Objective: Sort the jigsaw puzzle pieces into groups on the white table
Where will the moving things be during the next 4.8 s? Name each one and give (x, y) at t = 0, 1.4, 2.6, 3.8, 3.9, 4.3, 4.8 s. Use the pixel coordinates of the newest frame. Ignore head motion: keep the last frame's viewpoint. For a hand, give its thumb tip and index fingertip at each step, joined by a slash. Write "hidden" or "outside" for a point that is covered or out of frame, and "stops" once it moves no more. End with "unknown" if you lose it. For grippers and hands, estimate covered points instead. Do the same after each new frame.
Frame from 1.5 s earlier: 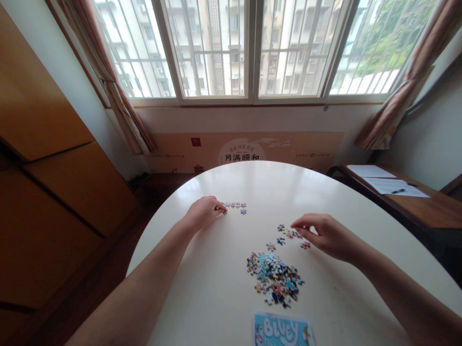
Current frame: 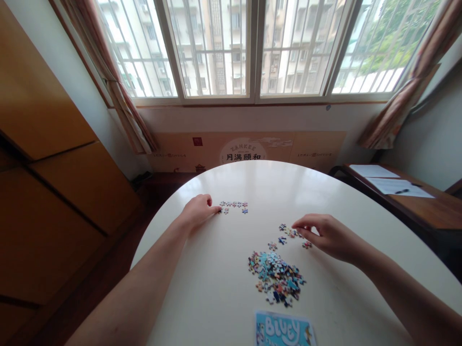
left hand: (221, 208)/(210, 208) (228, 207)/(216, 204) (253, 249)/(265, 255) (257, 251)/(266, 253) (259, 251)/(266, 253) (260, 252)/(267, 253) (260, 256)/(262, 254)
right hand: (298, 232)/(291, 234) (299, 232)/(291, 233) (294, 241)/(276, 248) (284, 253)/(279, 251) (287, 253)/(281, 250) (285, 248)/(278, 247) (280, 257)/(273, 256)

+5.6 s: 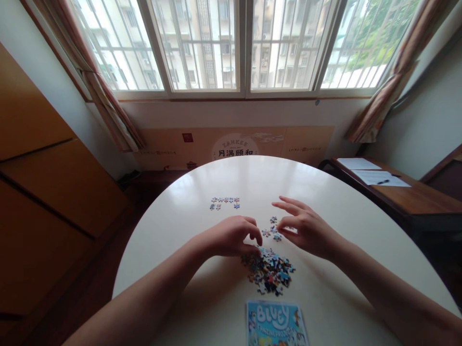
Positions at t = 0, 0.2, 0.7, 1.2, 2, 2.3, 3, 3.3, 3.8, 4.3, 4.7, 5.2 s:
pastel multicolored jigsaw piece: hidden hidden hidden hidden hidden hidden hidden (269, 254) (227, 200) (225, 220) (225, 222) (227, 210)
left hand: (258, 255)/(261, 250) (258, 258)/(262, 253) (258, 262)/(261, 256) (261, 245)/(264, 248) (263, 257)/(267, 251) (261, 263)/(269, 259) (265, 268)/(271, 260) (269, 260)/(271, 258) (226, 200)/(226, 203) (218, 218)/(223, 220) (220, 223)/(225, 224) (218, 210)/(225, 206)
right hand: (281, 230)/(281, 235) (281, 239)/(280, 242) (285, 225)/(281, 228) (275, 246)/(270, 246) (289, 229)/(290, 232) (289, 223)/(286, 219) (284, 228)/(280, 227) stops

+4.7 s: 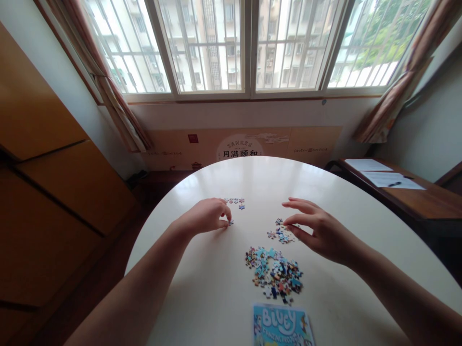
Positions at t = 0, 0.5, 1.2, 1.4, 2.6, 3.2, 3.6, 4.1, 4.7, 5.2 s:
pastel multicolored jigsaw piece: (230, 222) (232, 211) stops
left hand: (225, 224)/(230, 225) (224, 210)/(230, 207) (227, 210)/(231, 211) (228, 210)/(231, 210) (223, 209)/(225, 209) (229, 211)/(232, 210) (228, 210)/(231, 210) (229, 208)/(230, 208) (252, 256)/(244, 249) (253, 264)/(236, 250)
right hand: (291, 227)/(286, 229) (292, 229)/(285, 231) (291, 231)/(284, 233) (291, 231)/(284, 234) (291, 232)/(284, 234) (291, 233)/(283, 235) (290, 233)/(283, 235) (291, 231)/(285, 234) (283, 261)/(279, 263) (288, 284)/(281, 295)

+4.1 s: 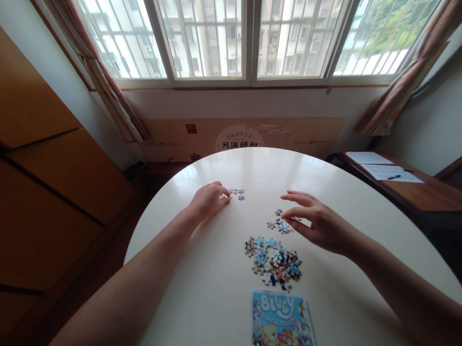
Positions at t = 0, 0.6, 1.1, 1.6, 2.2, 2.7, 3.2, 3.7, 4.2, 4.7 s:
dark jigsaw piece: hidden hidden hidden hidden hidden hidden hidden hidden (298, 274) (306, 239)
left hand: (227, 199)/(229, 199) (251, 245)/(243, 239) (252, 253)/(235, 240) (256, 271)/(239, 258) (257, 270)/(240, 260) (257, 271)/(240, 260) (259, 262)/(240, 255) (261, 248)/(240, 249) (260, 244)/(242, 247) (260, 244)/(242, 247)
right hand: (291, 221)/(284, 224) (282, 251)/(278, 252) (287, 272)/(279, 283) (299, 262)/(291, 275) (290, 274)/(281, 276) (298, 263)/(289, 267) (309, 241)/(299, 246) (302, 264)/(300, 265) (303, 273)/(300, 277) (310, 239)/(305, 243)

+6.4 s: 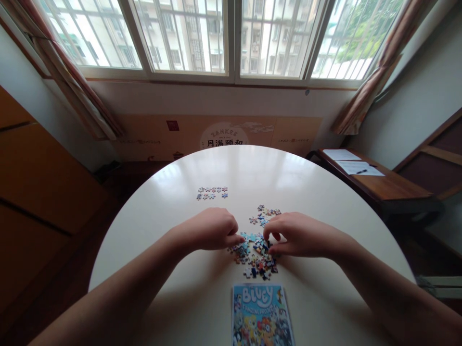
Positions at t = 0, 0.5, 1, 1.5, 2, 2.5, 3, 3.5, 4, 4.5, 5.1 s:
light blue jigsaw piece: hidden hidden hidden hidden hidden (267, 242) (268, 238) (261, 218) (256, 225) (215, 191) (218, 195)
dark teal jigsaw piece: (269, 245) (267, 238) (275, 232) hidden hidden hidden hidden hidden hidden hidden hidden
left hand: (240, 241)/(223, 245) (240, 241)/(222, 245) (239, 241)/(221, 246) (239, 241)/(222, 246) (237, 237)/(220, 243) (239, 238)/(220, 246) (238, 237)/(220, 244) (240, 234)/(222, 243) (251, 229)/(255, 224) (213, 192)/(214, 191) (215, 197)/(214, 196)
right hand: (274, 253)/(270, 249) (270, 240)/(266, 246) (279, 228)/(278, 233) (273, 249)/(266, 247) (272, 248)/(267, 246) (274, 247)/(269, 245) (272, 243)/(272, 242) (266, 222)/(255, 220) (260, 227)/(250, 204) (264, 220)/(253, 208) (264, 223)/(253, 222)

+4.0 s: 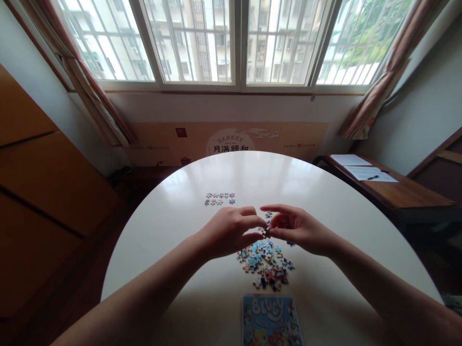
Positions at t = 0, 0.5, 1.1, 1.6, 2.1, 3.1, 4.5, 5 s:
light blue jigsaw piece: (266, 232) (224, 197) (226, 201) stops
left hand: (262, 236)/(265, 231) (222, 197)/(223, 196) (224, 202)/(223, 201) (224, 203)/(223, 202) (218, 203)/(221, 203) (226, 204)/(229, 202) (222, 202)/(225, 199) (225, 203)/(227, 202)
right hand: (270, 234)/(260, 210) (274, 227)/(262, 214) (275, 230)/(263, 229) stops

